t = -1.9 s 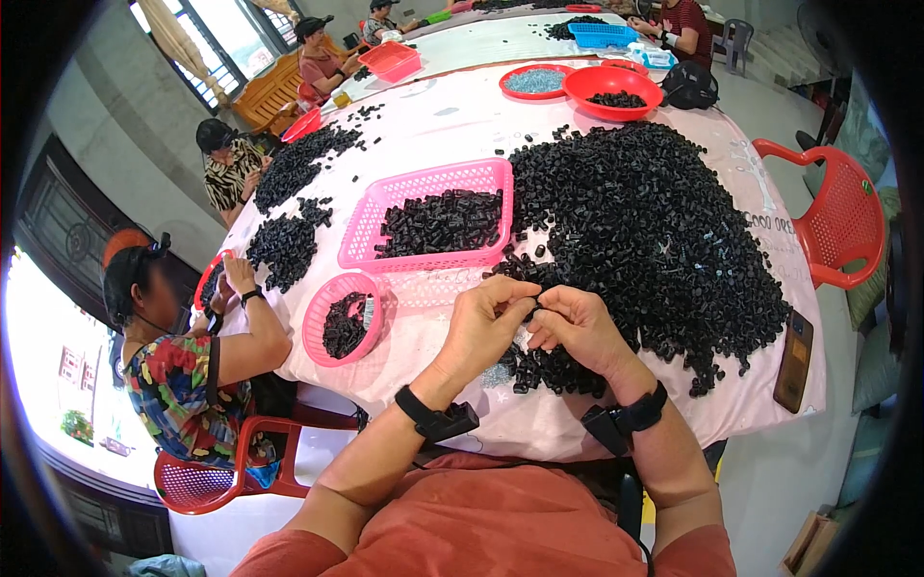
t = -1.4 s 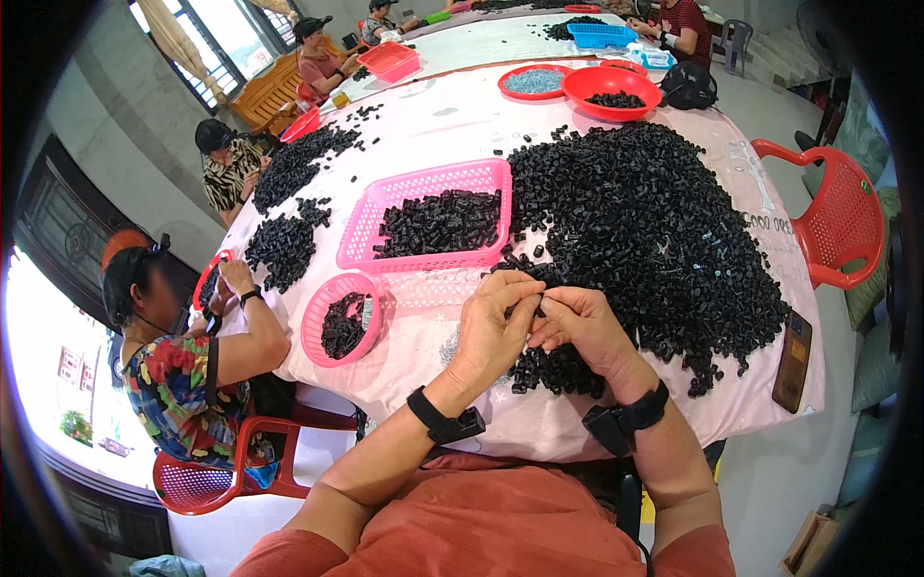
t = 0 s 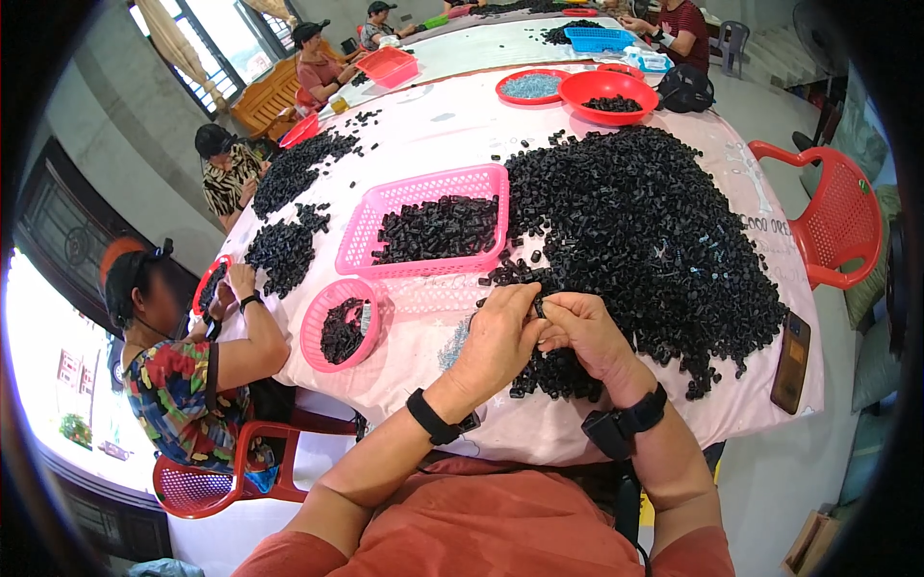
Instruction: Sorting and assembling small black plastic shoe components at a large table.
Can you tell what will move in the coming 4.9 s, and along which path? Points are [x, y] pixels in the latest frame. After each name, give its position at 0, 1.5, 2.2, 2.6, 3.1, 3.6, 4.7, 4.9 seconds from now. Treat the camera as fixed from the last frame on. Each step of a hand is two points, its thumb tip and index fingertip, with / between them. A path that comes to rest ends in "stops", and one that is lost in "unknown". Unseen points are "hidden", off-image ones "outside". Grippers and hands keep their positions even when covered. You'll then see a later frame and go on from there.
small black plastic component: [539, 307] [500, 253] hidden hidden hidden hidden hidden hidden
left hand: [537, 318]/[534, 284] [506, 262]/[498, 236] [508, 340]/[508, 334] [499, 326]/[502, 316] [510, 329]/[513, 321] [518, 323]/[523, 319] [473, 351]/[476, 339] [475, 355]/[478, 341]
right hand: [545, 303]/[533, 311] [555, 281]/[545, 285] [550, 294]/[543, 292] [548, 297]/[541, 293] [544, 300]/[538, 298] [529, 330]/[525, 320] [541, 310]/[533, 304] [538, 313]/[529, 307]

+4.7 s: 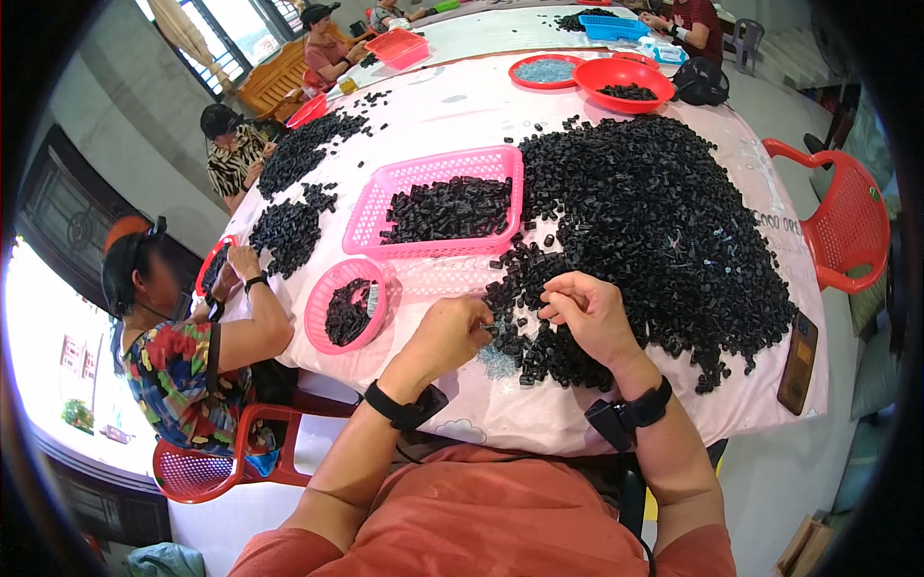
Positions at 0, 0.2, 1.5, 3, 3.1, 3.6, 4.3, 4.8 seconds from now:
left hand: [482, 335]/[485, 324] [484, 340]/[487, 326] [533, 312]/[541, 289] [520, 325]/[514, 316] [516, 321]/[510, 313] [532, 289]/[534, 282] [545, 286]/[550, 279] [556, 311]/[553, 271]

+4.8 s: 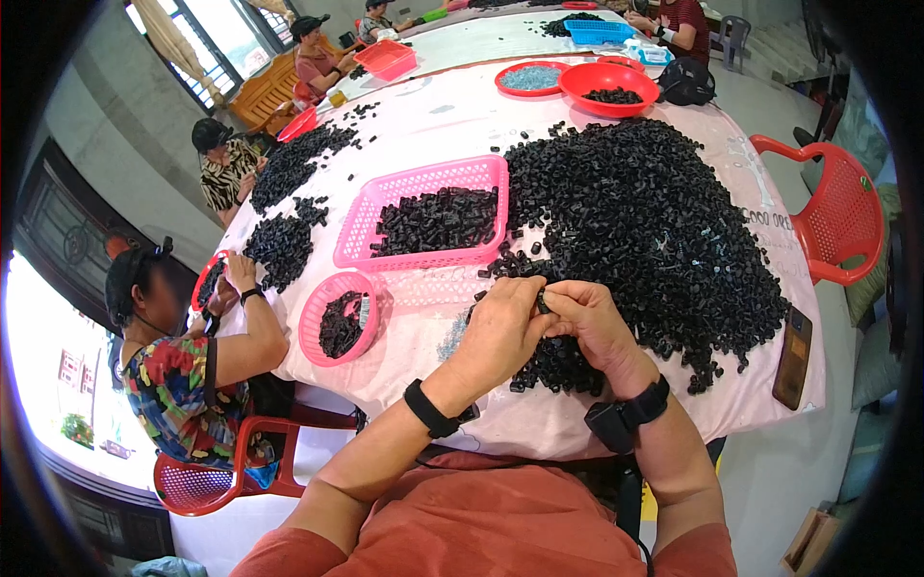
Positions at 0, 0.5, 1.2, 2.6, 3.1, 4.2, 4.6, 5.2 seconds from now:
left hand: [545, 318]/[541, 279] [541, 312]/[540, 281] [480, 265]/[480, 248] [518, 340]/[524, 331] [511, 301]/[520, 290] [525, 301]/[526, 295] [524, 304]/[528, 297] [479, 354]/[485, 345]

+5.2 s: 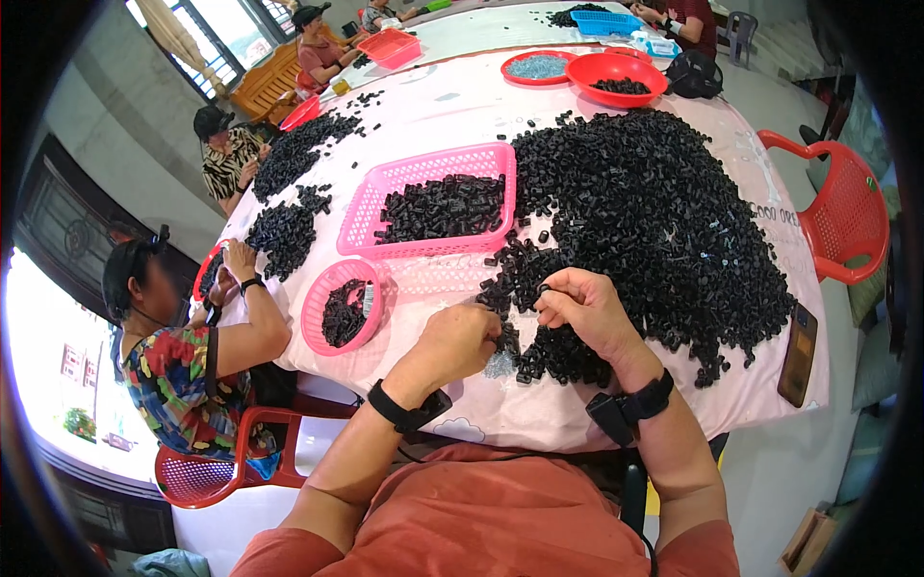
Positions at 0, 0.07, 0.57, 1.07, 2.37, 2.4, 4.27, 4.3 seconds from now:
left hand: [484, 344]/[490, 334] [485, 344]/[490, 334] [506, 312]/[507, 311] [518, 302]/[521, 301] [536, 295]/[540, 282] [537, 297]/[540, 281] [545, 300]/[542, 267] [545, 300]/[541, 267]

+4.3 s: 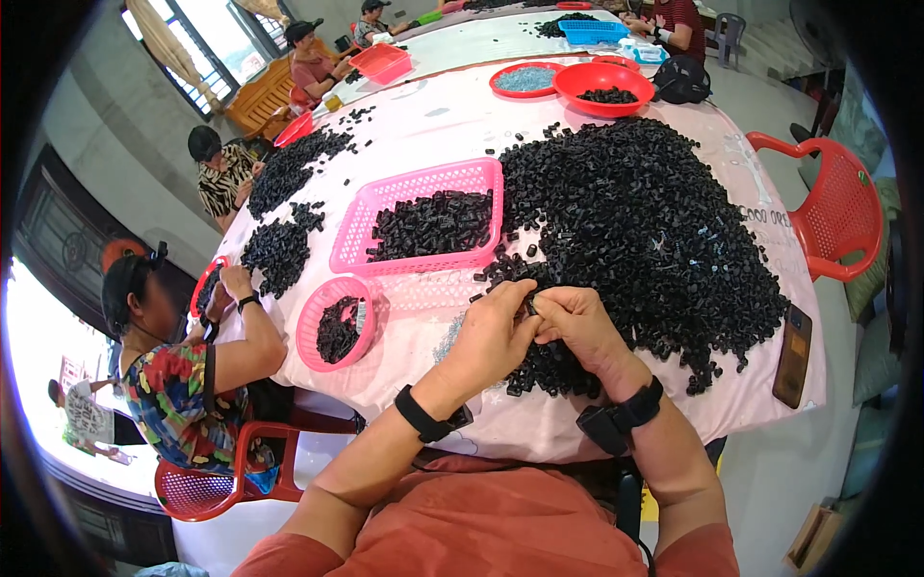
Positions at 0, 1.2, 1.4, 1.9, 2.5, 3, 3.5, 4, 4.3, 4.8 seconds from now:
small black plastic component: [531, 304] [530, 305] [532, 305] [534, 307] [465, 237] hidden hidden hidden hidden hidden
small black plastic component: hidden hidden hidden hidden hidden hidden hidden [511, 358] [517, 324] [549, 286]
left hand: [534, 314]/[530, 281] [534, 317]/[528, 287] [535, 317]/[530, 287] [533, 316]/[533, 286] [477, 247]/[461, 207] [477, 338]/[487, 329] [496, 359]/[513, 351] [502, 363]/[517, 351] [514, 334]/[513, 326] [535, 397]/[552, 382]
right hand: [535, 299]/[524, 307] [535, 300]/[523, 311] [536, 298]/[524, 310] [537, 297]/[527, 310] [547, 280]/[537, 288] [548, 286]/[537, 288] [538, 301]/[529, 299] [535, 306]/[527, 305] [522, 328]/[519, 322] [550, 284]/[544, 290]

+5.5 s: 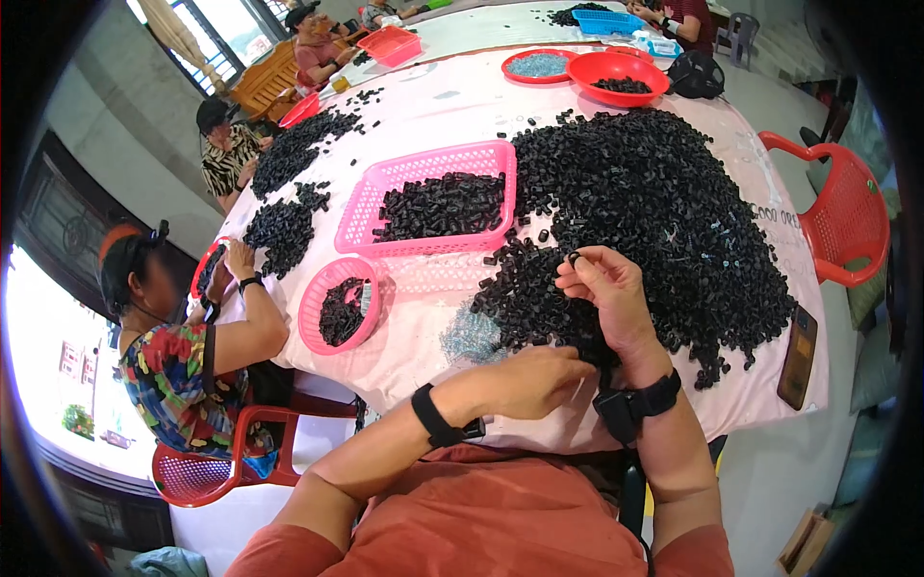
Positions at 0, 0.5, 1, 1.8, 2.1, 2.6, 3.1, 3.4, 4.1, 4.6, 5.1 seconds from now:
small black plastic component: [573, 258] [580, 255] [557, 272] [537, 294] [537, 296] [530, 310] [531, 307] [534, 301] stops
left hand: [567, 395]/[590, 379] [532, 308]/[546, 286] [508, 340]/[516, 334] [515, 342]/[513, 335] [492, 320]/[491, 314] [494, 373]/[495, 366] [509, 368]/[512, 356] [507, 359]/[515, 343] [507, 348]/[508, 343] [518, 357]/[524, 345] [505, 344]/[512, 331]
right hand: [574, 262]/[567, 255] [581, 257]/[574, 251] [562, 274]/[559, 267] [542, 296]/[529, 290] [540, 298]/[531, 293] [533, 313]/[525, 308] [534, 311]/[526, 307] [538, 304]/[529, 301] stops

